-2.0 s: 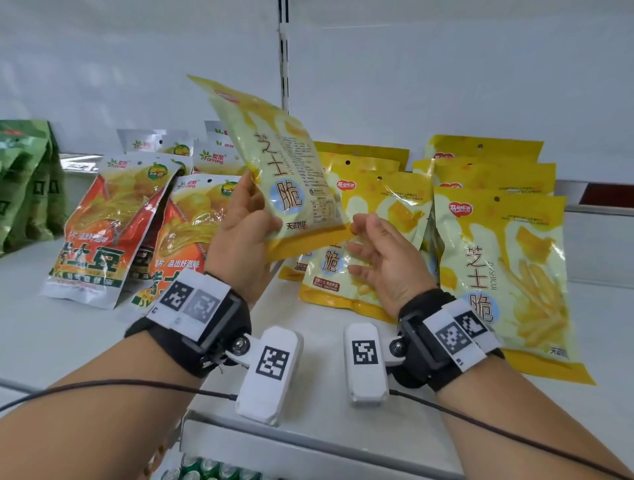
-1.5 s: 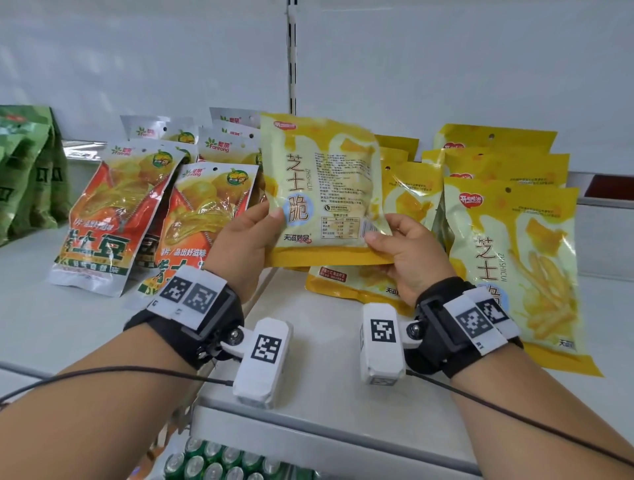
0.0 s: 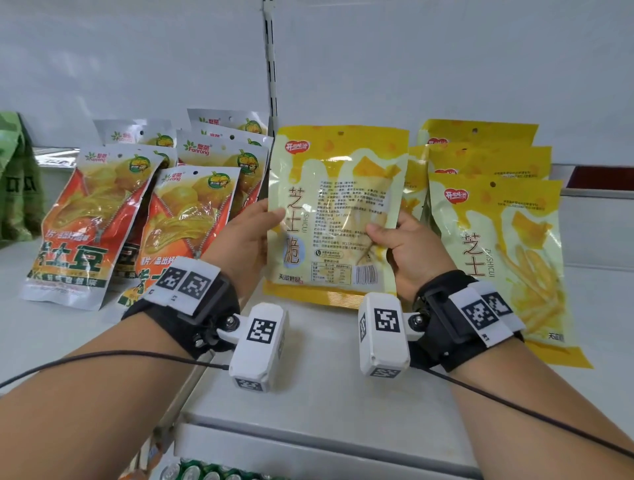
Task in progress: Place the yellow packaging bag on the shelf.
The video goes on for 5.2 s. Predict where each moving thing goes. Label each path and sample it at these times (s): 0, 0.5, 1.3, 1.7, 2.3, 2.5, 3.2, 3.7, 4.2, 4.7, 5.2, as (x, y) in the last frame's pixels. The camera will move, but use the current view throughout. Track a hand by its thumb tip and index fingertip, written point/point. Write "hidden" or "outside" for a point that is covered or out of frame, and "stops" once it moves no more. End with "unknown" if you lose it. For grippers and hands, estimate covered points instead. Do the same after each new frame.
yellow cheese snack bag: (337, 215) (345, 218) (311, 203) (351, 189) (591, 205) outside outside outside stops
yellow cheese snack bag: (503, 262) (503, 262) (503, 262) (503, 262) (503, 262) (503, 262) (608, 254) (614, 247) (548, 242) (560, 233) (579, 231)
left hand: (284, 213)/(298, 202) (287, 181)/(302, 194) (248, 171)/(260, 178) (268, 134)/(321, 143) (420, 204)/(423, 205) (450, 247)/(417, 230) (506, 239)/(516, 238) (488, 198)/(491, 200) (457, 197)/(480, 216) (477, 225)/(490, 231) (469, 217)/(486, 230)
right hand: (362, 227)/(360, 208) (403, 179)/(374, 193) (360, 213)/(363, 212) (331, 211)/(353, 180) (557, 255)/(575, 222) outside outside outside (575, 228)/(581, 236) (575, 234)/(578, 242) (597, 230)/(593, 241)

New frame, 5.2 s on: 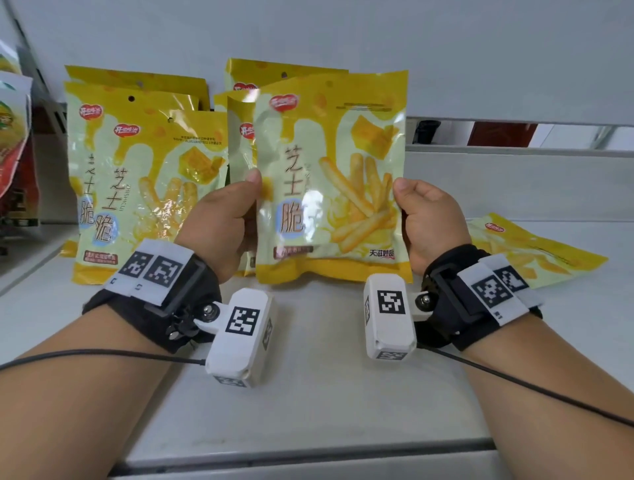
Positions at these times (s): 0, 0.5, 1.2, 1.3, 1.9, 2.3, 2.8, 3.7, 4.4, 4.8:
yellow cheese snack bag: (333, 178) (316, 153) (302, 135) (302, 137) (331, 83) (496, 30) (410, 113) (369, 177) (367, 200) (397, 183)
left hand: (259, 171)/(282, 186) (286, 203)/(287, 187) (276, 186)/(271, 174) (277, 185)/(272, 174) (309, 163)/(310, 147) (345, 120)/(350, 119) (346, 171)/(329, 152) (334, 142)/(330, 146) (287, 107)/(328, 147) (340, 77)/(382, 99)
right hand: (389, 181)/(381, 191) (371, 195)/(371, 206) (346, 231)/(348, 211) (347, 231)/(349, 209) (355, 185)/(366, 166) (407, 155)/(410, 144) (394, 176)/(394, 157) (410, 156)/(396, 166) (443, 159)/(446, 160) (352, 225)/(390, 180)

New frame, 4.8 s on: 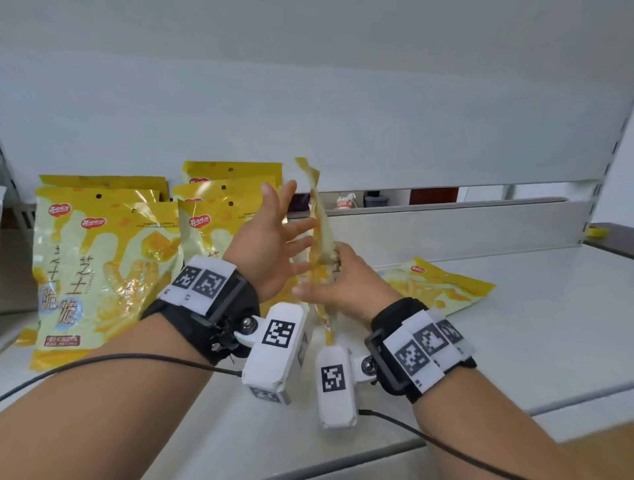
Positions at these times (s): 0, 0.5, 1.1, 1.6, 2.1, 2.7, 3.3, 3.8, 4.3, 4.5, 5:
yellow cheese snack bag: (320, 247) (366, 254) (318, 266) stops
yellow cheese snack bag: (218, 233) (218, 233) (206, 267) (194, 254) (197, 253) (230, 249) (195, 241) (195, 225) (235, 205) (274, 185) (224, 213)
left hand: (266, 182)/(302, 189) (233, 212)/(240, 214) (209, 253)/(186, 236) (183, 242)/(182, 226) (197, 246)/(209, 255) (223, 267)/(232, 275) (198, 246)/(212, 244) (196, 246)/(206, 239) (177, 239)/(231, 240) (186, 245)/(223, 233) (218, 267)/(222, 253)
right hand: (289, 284)/(320, 243) (352, 257)/(366, 262) (316, 261)/(322, 254) (282, 219)/(276, 228) (286, 242)/(276, 250) (298, 258)/(299, 260) (278, 289)/(274, 280) (282, 279)/(292, 268) (260, 280)/(275, 249) (300, 255)/(297, 240) (285, 268)/(274, 261)

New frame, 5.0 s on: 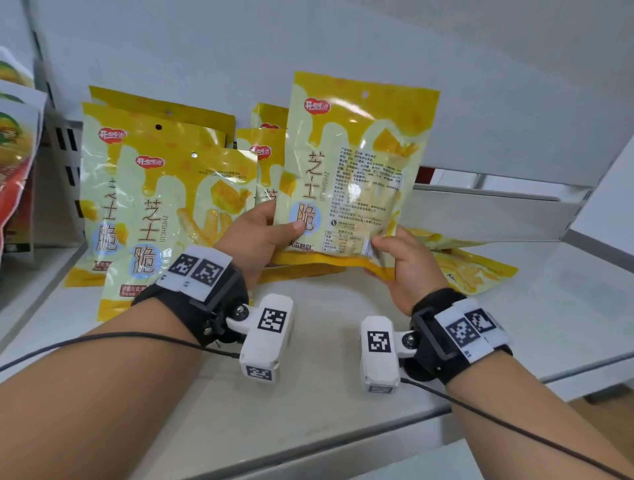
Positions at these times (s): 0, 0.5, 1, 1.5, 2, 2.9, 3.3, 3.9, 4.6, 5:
yellow cheese snack bag: (352, 173) (337, 206) (337, 207) (316, 195) (434, 201) (452, 223) stops
yellow cheese snack bag: (263, 168) (263, 168) (263, 168) (263, 168) (263, 168) (263, 168) (318, 201) (318, 209) (347, 187) (332, 181)
left hand: (304, 226)/(308, 211) (293, 204)/(303, 210) (284, 201)/(301, 197) (283, 184)/(310, 187) (295, 191)/(315, 197) (301, 200)/(287, 187) (269, 189)/(255, 185) (267, 196)/(267, 199) (278, 208)/(274, 213) (266, 197)/(259, 210)
right hand: (371, 235)/(362, 227) (369, 213)/(367, 206) (395, 178)/(371, 182) (335, 231)/(346, 228) (415, 235)/(410, 231) (334, 244)/(346, 240) (349, 213)/(340, 221) (349, 198)/(333, 201) (349, 208)/(332, 208) (339, 217)/(344, 226)

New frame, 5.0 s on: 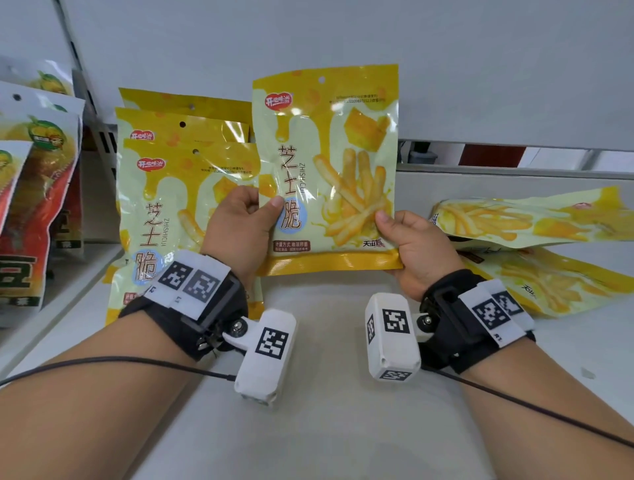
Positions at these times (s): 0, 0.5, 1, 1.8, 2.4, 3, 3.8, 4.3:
yellow cheese snack bag: (330, 170) (315, 172) (311, 156) (339, 158) (355, 189) (355, 199) (392, 172) (555, 191)
left hand: (283, 192)/(274, 206) (277, 186)/(274, 199) (280, 180)/(284, 191) (299, 202)/(269, 166) (311, 207)/(301, 193) (300, 208)/(308, 197) (344, 141)/(388, 150) (355, 153)/(344, 143)
right hand: (372, 212)/(378, 223) (354, 237)/(362, 214) (360, 211)/(361, 208) (345, 248)/(346, 213) (371, 213)/(367, 204) (410, 185)/(386, 181) (343, 226)/(383, 198) (507, 193)/(495, 191)

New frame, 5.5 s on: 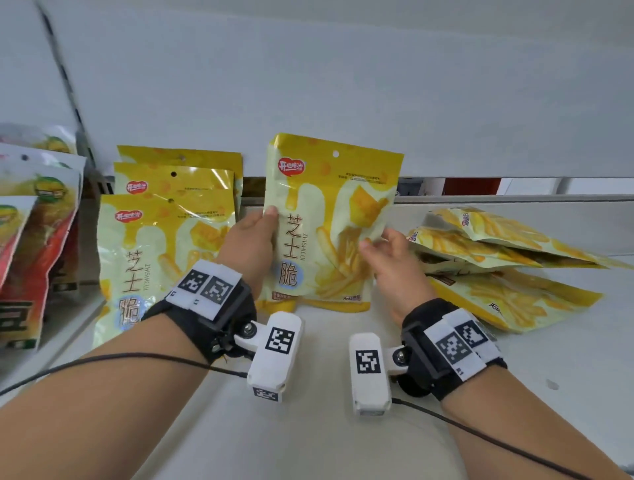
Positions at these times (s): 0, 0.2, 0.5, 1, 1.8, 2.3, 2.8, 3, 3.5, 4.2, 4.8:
yellow cheese snack bag: (330, 224) (333, 230) (337, 233) (342, 237) (327, 235) (328, 231) (333, 232) (320, 218) (337, 221) (324, 241) (313, 235)
left hand: (271, 204)/(288, 216) (267, 214)/(287, 223) (265, 218)/(280, 212) (292, 255)/(298, 259) (291, 282)/(279, 256) (294, 288)/(285, 248) (294, 290)/(283, 240) (286, 280)/(271, 240) (310, 271)/(310, 243) (294, 267)/(288, 248) (294, 264)/(285, 243)
right hand: (357, 239)/(367, 229) (373, 221)/(361, 240) (372, 228)/(361, 238) (363, 245)/(359, 239) (341, 287)/(338, 260) (347, 277)/(353, 249) (347, 301)/(347, 254) (346, 288)/(361, 249) (359, 243)/(353, 253) (350, 269)/(338, 254) (351, 300)/(346, 275)

